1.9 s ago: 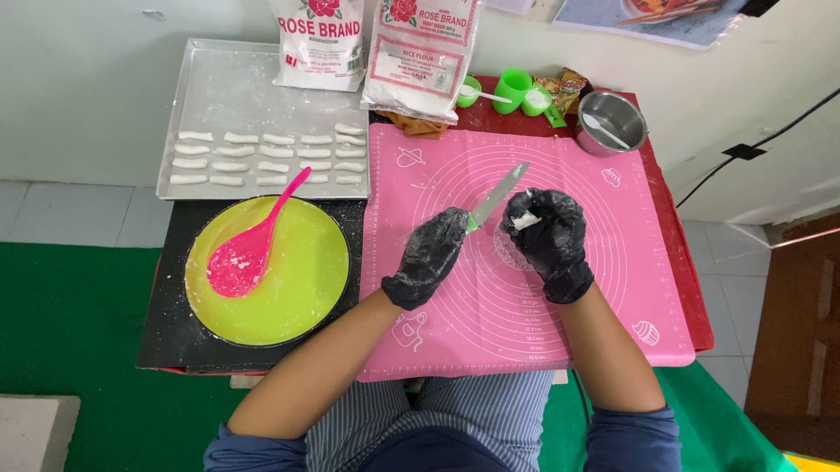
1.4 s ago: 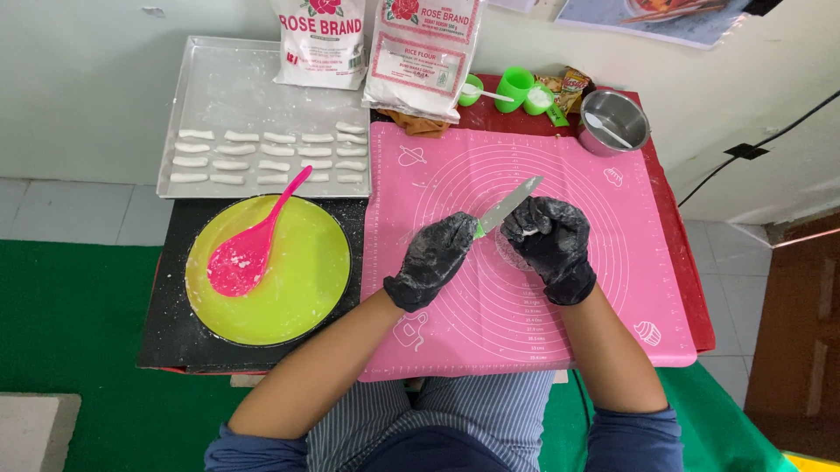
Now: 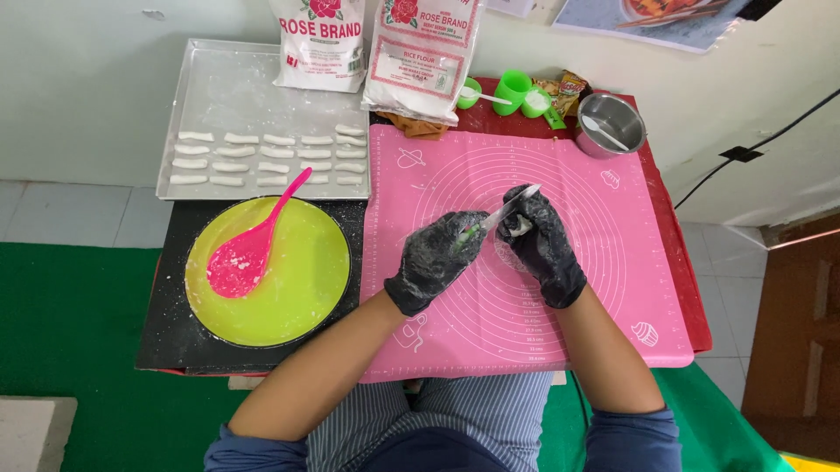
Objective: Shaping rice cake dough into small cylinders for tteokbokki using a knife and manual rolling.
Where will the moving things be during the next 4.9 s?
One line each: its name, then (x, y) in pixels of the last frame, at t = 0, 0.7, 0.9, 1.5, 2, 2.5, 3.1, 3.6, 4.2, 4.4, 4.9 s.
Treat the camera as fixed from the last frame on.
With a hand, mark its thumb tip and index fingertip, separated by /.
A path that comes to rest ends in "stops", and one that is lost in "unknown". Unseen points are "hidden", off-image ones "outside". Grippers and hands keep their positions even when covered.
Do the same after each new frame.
knife with green handle: (484, 226) (487, 227) (487, 228) (493, 231) (487, 229) (482, 225) (482, 228) (479, 225) (469, 219) (469, 220) (460, 215)
small lump of white dough: (520, 227) (523, 228) (522, 228) (527, 228) (527, 227) (545, 214) (541, 221) (548, 212) (548, 219) (539, 219) (518, 217)
left hand: (485, 231)/(477, 211) (476, 232)/(476, 220) (480, 231)/(481, 219) (492, 241)/(486, 221) (476, 228)/(480, 220) (471, 225)/(476, 216) (477, 235)/(473, 217) (477, 233)/(469, 210) (472, 224)/(465, 207) (470, 224)/(463, 207) (462, 220)/(453, 204)
right hand: (536, 197)/(519, 192) (535, 201)/(514, 199) (535, 198)/(515, 200) (542, 197)/(521, 202) (545, 203)/(526, 193) (562, 184)/(534, 171) (530, 197)/(524, 194) (545, 191)/(532, 179) (566, 179)/(548, 206) (578, 178)/(563, 221) (575, 194)/(556, 229)

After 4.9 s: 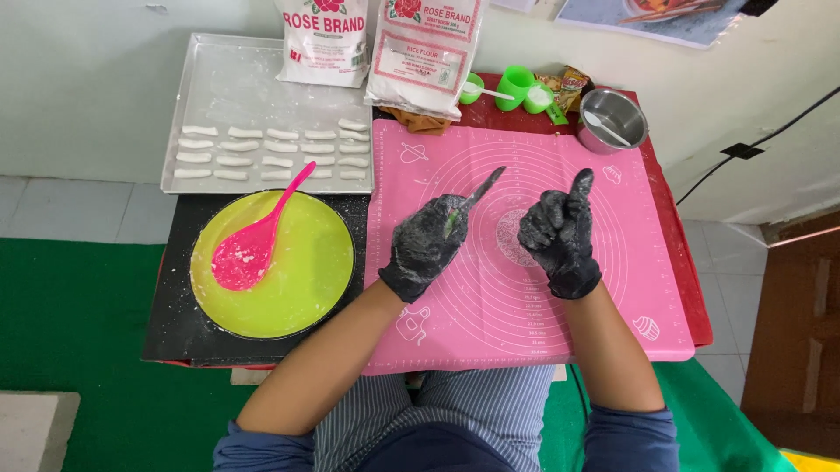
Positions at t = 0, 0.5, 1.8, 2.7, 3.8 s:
knife with green handle: (463, 210) (437, 199) (435, 209) stops
small lump of white dough: (522, 212) (502, 211) (506, 225) stops
left hand: (466, 215)/(457, 199) (440, 205)/(428, 190) (440, 212)/(428, 198) (442, 215)/(431, 201) (445, 220)/(434, 205)
right hand: (579, 188)/(560, 223) (540, 179)/(506, 189) (497, 230)/(493, 208) (501, 234)/(499, 226) (501, 235)/(497, 216)

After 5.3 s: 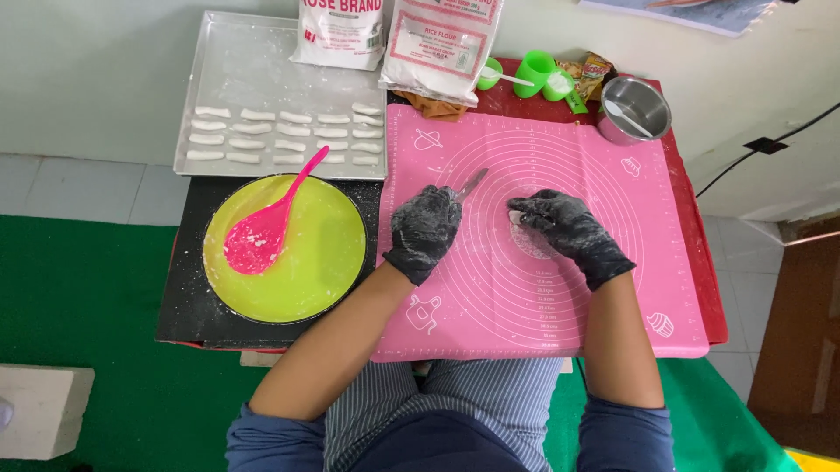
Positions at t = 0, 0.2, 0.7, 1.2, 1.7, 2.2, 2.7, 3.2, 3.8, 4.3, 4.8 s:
small lump of white dough: (517, 216) (518, 219) (518, 211) (504, 200) (530, 213) (527, 218) (527, 214) (511, 206) (494, 214) (494, 214) (498, 222)
left hand: (459, 207)/(448, 192) (465, 202)/(452, 184) (455, 203)/(445, 186) (485, 198)/(479, 179) (494, 203)/(487, 188) (490, 201)/(483, 190) (483, 199)/(479, 188) (494, 204)/(493, 188) (485, 210)/(482, 180) (486, 204)/(492, 187) (483, 196)/(518, 213)
right hand: (520, 221)/(511, 205) (515, 231)/(504, 203) (507, 218)/(507, 204) (517, 205)/(507, 187) (531, 213)/(531, 200) (520, 220)/(522, 210) (522, 215)/(523, 210) (529, 209)/(518, 185) (505, 220)/(508, 183) (489, 222)/(503, 191) (494, 234)/(489, 211)

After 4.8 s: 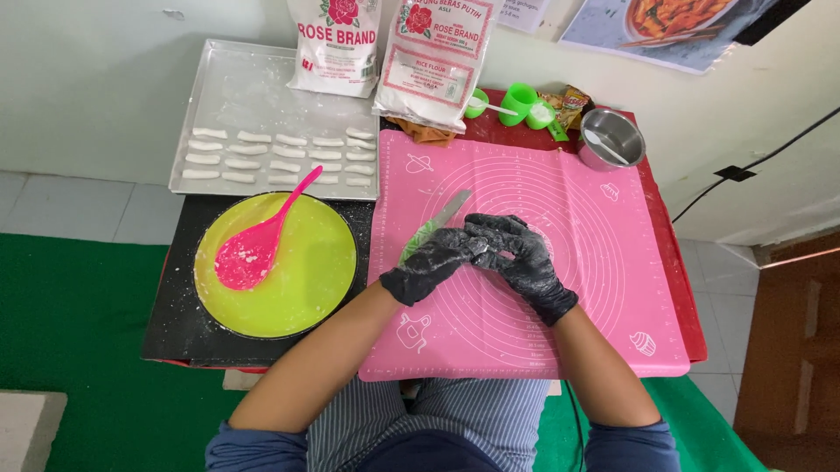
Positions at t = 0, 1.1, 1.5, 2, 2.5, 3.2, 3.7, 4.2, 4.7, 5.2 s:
small lump of white dough: (480, 243) (480, 242) (480, 242) (480, 242) (465, 226) (460, 232) (451, 241) (459, 241) hidden hidden
left hand: (466, 218)/(500, 235) (470, 213)/(482, 227) (464, 219)/(476, 227) (461, 225)/(475, 225) (481, 239)/(482, 223) (474, 213)/(479, 236) (464, 209)/(469, 235) (468, 218)/(471, 238) (453, 205)/(471, 210) (434, 196)/(432, 234)
right hand: (476, 254)/(471, 232) (472, 248)/(476, 229) (471, 249)/(479, 224) (469, 249)/(477, 224) (478, 251)/(493, 215) (483, 252)/(493, 213) (486, 251)/(490, 214) (486, 250)/(488, 215) stops

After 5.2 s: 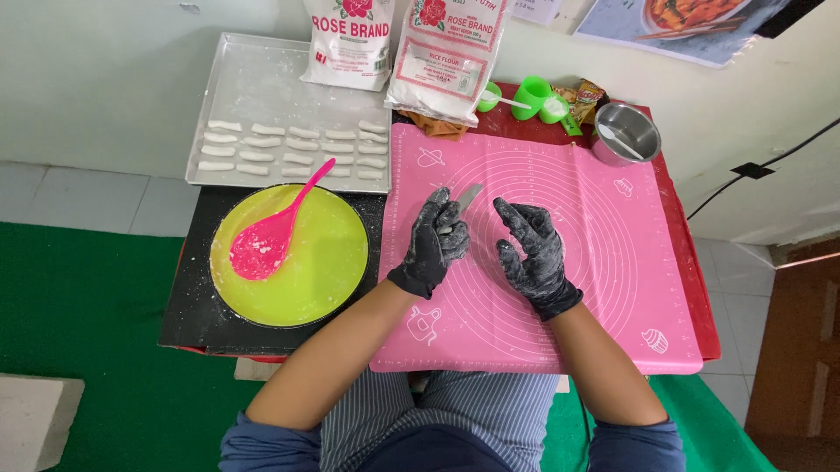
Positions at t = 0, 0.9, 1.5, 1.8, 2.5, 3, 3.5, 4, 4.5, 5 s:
small lump of white dough: hidden (460, 235) hidden hidden (478, 250) (483, 243) (482, 235) stops
small translucent white plastic spoon: (619, 140) (619, 140) (619, 140) (616, 140) (629, 142) (636, 140) (572, 168) (523, 217) (520, 217) (517, 224)
left hand: (445, 189)/(442, 226) (466, 198)/(480, 190) (474, 210)/(485, 221) (474, 209)/(486, 225) (481, 245)/(497, 223) (484, 250)/(492, 217) (467, 202)/(491, 205) (467, 200)/(494, 210) stops
right hand: (502, 241)/(503, 207) (500, 236)/(498, 205) (574, 183)/(573, 167) (626, 147)/(634, 137) (637, 154)/(655, 144) (657, 154)/(658, 150) (593, 178)/(598, 162) (557, 223)/(550, 216) (549, 228)/(549, 218) (553, 232)/(545, 222)

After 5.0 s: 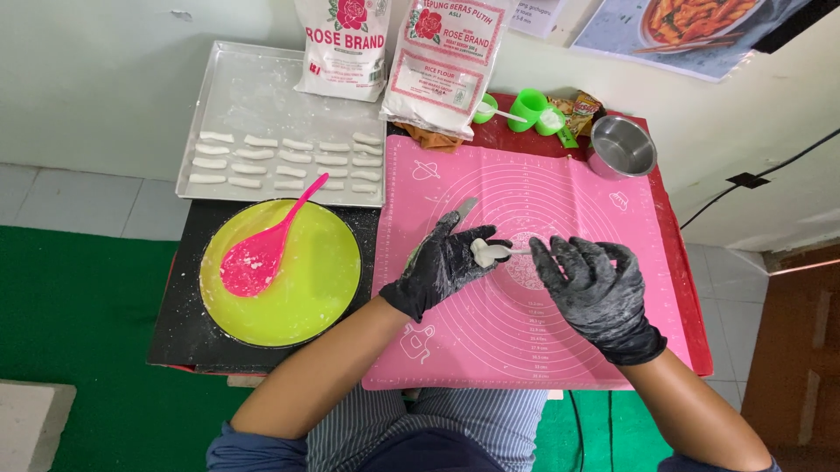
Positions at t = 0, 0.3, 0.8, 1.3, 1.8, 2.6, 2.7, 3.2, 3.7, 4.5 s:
small lump of white dough: (482, 253) (476, 252) (444, 248) (439, 248) (467, 237) (510, 234) (516, 234) (526, 242) (529, 232) (520, 242)
small translucent white plastic spoon: (511, 252) (507, 256) (665, 138) (623, 157) stops
left hand: (461, 218)/(494, 229) (452, 207)/(493, 216) (444, 213)/(476, 207) (439, 209)/(471, 210) (443, 209)/(476, 201) (442, 208)/(479, 208) (439, 207)/(477, 207) (440, 209)/(478, 206) stops
right hand: (547, 259)/(538, 250) (541, 258)/(541, 256) (671, 157)/(683, 150) (634, 152)/(645, 158) (575, 205)/(574, 185) (516, 233)/(505, 209) (533, 227)/(512, 210) (544, 224)/(534, 227) (536, 228)/(528, 200) (516, 241)/(503, 216)

